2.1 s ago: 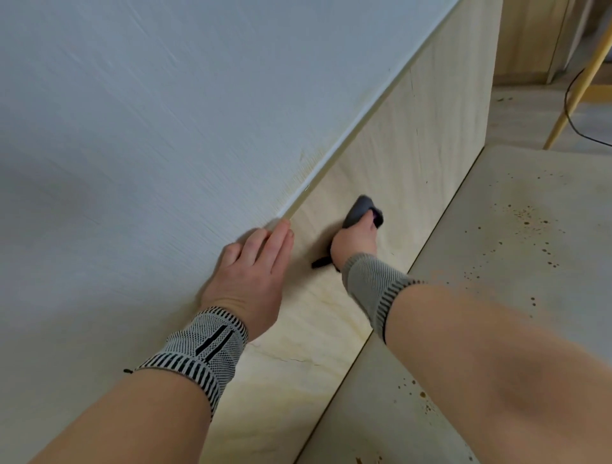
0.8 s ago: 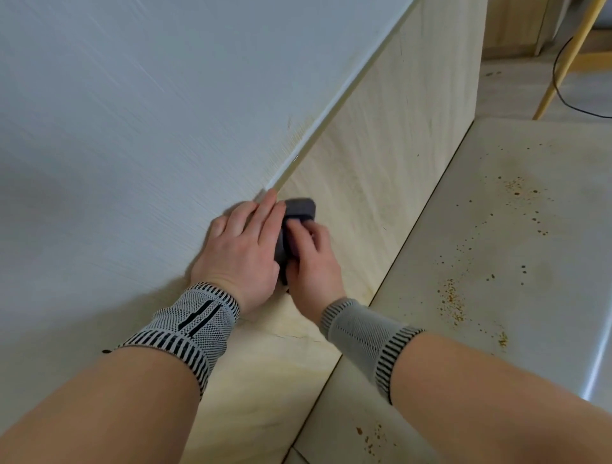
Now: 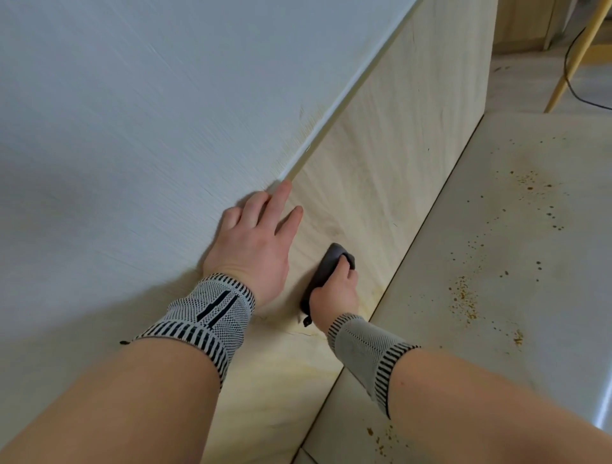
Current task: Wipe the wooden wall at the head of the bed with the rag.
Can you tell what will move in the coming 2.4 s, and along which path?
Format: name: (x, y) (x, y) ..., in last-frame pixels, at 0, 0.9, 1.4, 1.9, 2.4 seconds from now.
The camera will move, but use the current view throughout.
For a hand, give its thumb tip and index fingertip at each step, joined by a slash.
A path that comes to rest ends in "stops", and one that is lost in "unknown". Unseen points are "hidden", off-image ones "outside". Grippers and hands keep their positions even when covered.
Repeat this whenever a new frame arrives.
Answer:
dark gray rag: (326, 270) (303, 237) (311, 236) (309, 243) (314, 246)
left hand: (290, 246)/(301, 194) (289, 234)/(293, 180) (289, 246)/(299, 193) (288, 249)/(297, 196) (289, 247)/(294, 211)
right hand: (323, 289)/(343, 254) (290, 276)/(283, 241) (300, 272)/(313, 224) (302, 281)/(313, 234) (313, 281)/(317, 237)

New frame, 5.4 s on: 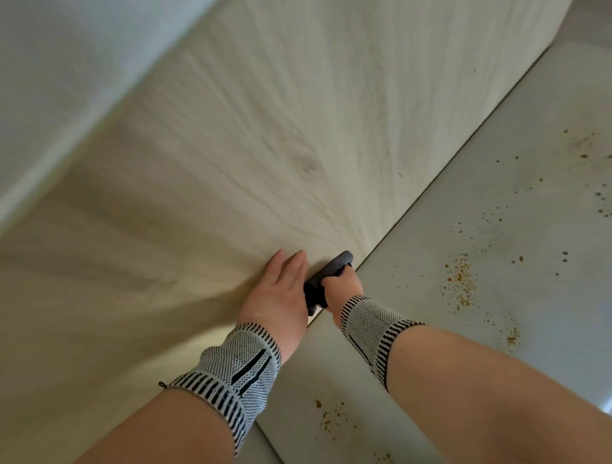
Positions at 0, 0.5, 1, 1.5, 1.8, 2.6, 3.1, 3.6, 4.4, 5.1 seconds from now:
dark gray rag: (325, 275) (258, 222) outside (57, 219) outside (137, 225) (32, 349) (84, 311) (20, 401) outside
right hand: (324, 282)/(331, 271) (261, 221)/(293, 203) (75, 353)/outside (181, 262)/(99, 270) outside (201, 244)/(178, 252) (77, 402)/(49, 394) (134, 334)/(117, 333) (81, 427)/(59, 425) (11, 396)/(4, 396)

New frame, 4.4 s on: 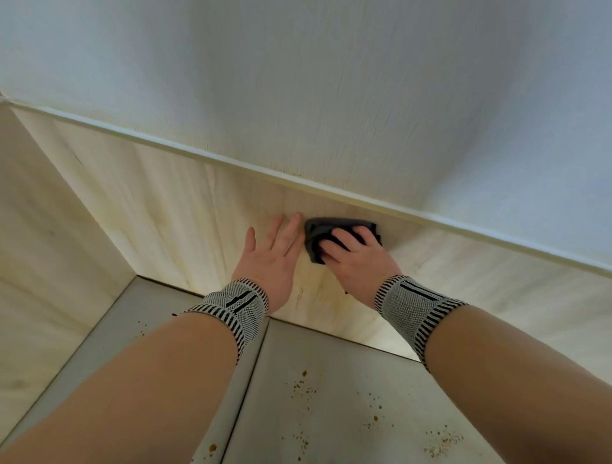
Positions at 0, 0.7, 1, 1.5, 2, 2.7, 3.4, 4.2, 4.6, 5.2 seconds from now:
dark gray rag: (338, 235) (378, 226) (440, 264) (396, 299) (355, 252) (381, 250) (428, 258) (354, 263) (448, 292) (433, 291)
left hand: (284, 268)/(302, 223) (313, 277)/(335, 232) (337, 280)/(345, 238) (379, 270)/(369, 284) (359, 242)/(332, 256) (394, 254)/(365, 241) (439, 267)/(412, 247) (357, 262)/(337, 264) (438, 290)/(424, 286) (415, 285)/(400, 286)
right hand: (340, 267)/(330, 254) (385, 252)/(369, 243) (466, 292)/(445, 280) (437, 291)/(419, 262) (466, 264)/(436, 231) (466, 264)/(435, 228) (464, 263)/(436, 226) (462, 256)/(435, 226) (451, 258)/(434, 226) (460, 257)/(435, 226)

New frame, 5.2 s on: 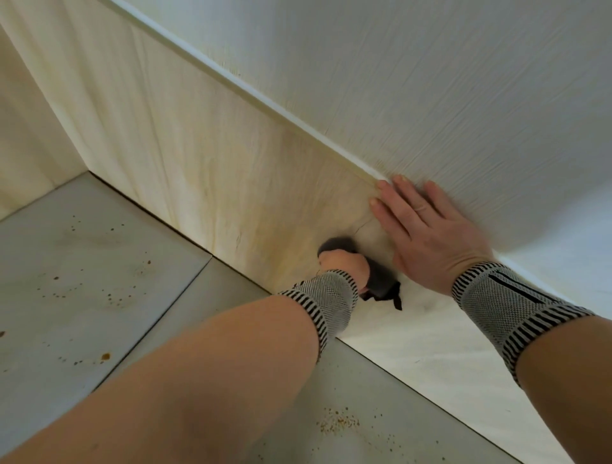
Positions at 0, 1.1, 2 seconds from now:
dark gray rag: (367, 270) (317, 246) (270, 225)
left hand: (350, 257)/(338, 256) (319, 253)/(288, 241) (285, 241)/(251, 227)
right hand: (396, 234)/(379, 190) (314, 193)/(285, 159) (310, 191)/(283, 152)

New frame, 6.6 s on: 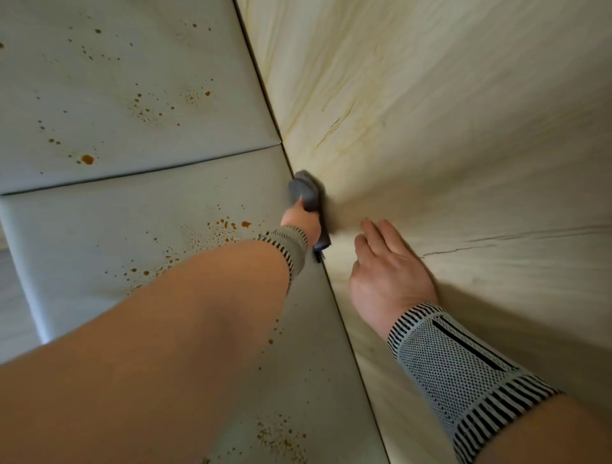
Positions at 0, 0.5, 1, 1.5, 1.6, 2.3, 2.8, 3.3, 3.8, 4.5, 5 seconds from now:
dark gray rag: (310, 201) (334, 243) (407, 131) outside outside outside hidden hidden hidden hidden outside
left hand: (313, 214)/(306, 199) (338, 252)/(332, 240) (415, 151)/(399, 126) outside outside outside unknown
right hand: (354, 265)/(366, 255) (349, 279)/(360, 255) (572, 88)/(565, 71) unknown

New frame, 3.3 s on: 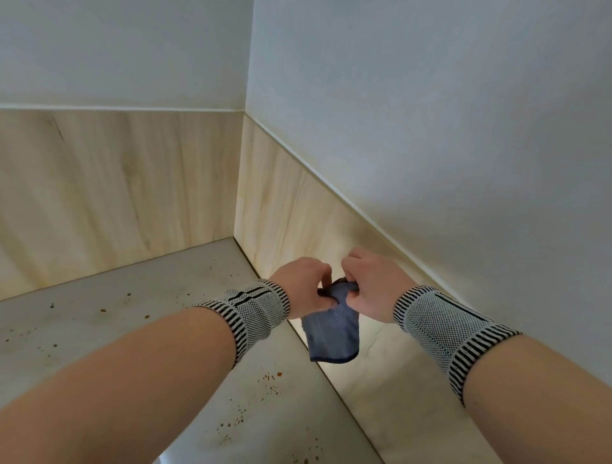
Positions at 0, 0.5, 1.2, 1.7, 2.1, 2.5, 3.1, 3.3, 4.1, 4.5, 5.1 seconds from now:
dark gray rag: (332, 323) (326, 315) (326, 298) (306, 258) (359, 262) (335, 212) (338, 236) (347, 254) (311, 198) (331, 222) (346, 255)
left hand: (335, 300)/(327, 285) (314, 296)/(301, 306) (323, 271)/(321, 279) (308, 255)/(296, 257) (358, 276)/(358, 266) (335, 227)/(332, 213) (333, 245)/(336, 234) (348, 266)/(351, 256) (309, 207)/(305, 192) (328, 235)/(329, 224) (344, 262)/(350, 251)
right hand: (346, 286)/(351, 281) (344, 286)/(369, 293) (331, 293)/(330, 285) (384, 258)/(376, 239) (382, 262)/(376, 238) (384, 256)/(377, 237) (368, 260)/(362, 228) (353, 242)/(350, 210) (359, 243)/(353, 225) (357, 248)/(351, 220) (355, 240)/(346, 213)

